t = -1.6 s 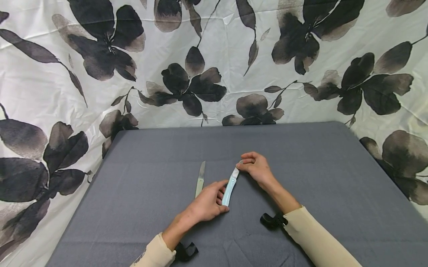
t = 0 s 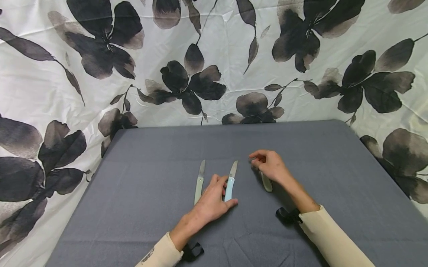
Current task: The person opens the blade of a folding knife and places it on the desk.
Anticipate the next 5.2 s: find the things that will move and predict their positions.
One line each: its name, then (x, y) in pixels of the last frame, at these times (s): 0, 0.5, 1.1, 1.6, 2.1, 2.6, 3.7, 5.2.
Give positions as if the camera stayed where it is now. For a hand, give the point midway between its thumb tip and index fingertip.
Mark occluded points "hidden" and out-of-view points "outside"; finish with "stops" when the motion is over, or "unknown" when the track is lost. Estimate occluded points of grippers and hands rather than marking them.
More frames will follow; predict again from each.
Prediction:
pale green folding knife: (265, 180) (266, 177) (261, 182) (257, 184) (254, 176) (251, 170) (246, 174) (243, 170)
left hand: (239, 189) (248, 185) (259, 190) (261, 194) (257, 184) (256, 177) (249, 173) (247, 171)
right hand: (257, 160) (268, 165) (268, 173) (266, 175) (262, 166) (259, 164) (257, 167) (258, 168)

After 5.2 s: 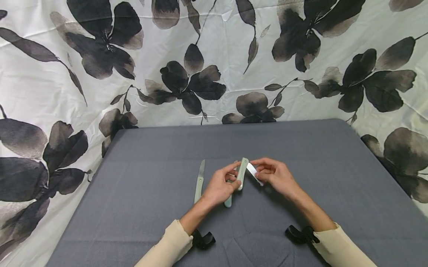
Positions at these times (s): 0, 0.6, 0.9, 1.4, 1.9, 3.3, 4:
pale green folding knife: (243, 173) (243, 177) (243, 177) (244, 177) (245, 178) (250, 187) (257, 187)
left hand: (246, 172) (246, 178) (246, 179) (246, 180) (247, 182) (249, 191) (260, 196)
right hand: (258, 169) (261, 173) (263, 173) (263, 170) (263, 169) (264, 175) (265, 161)

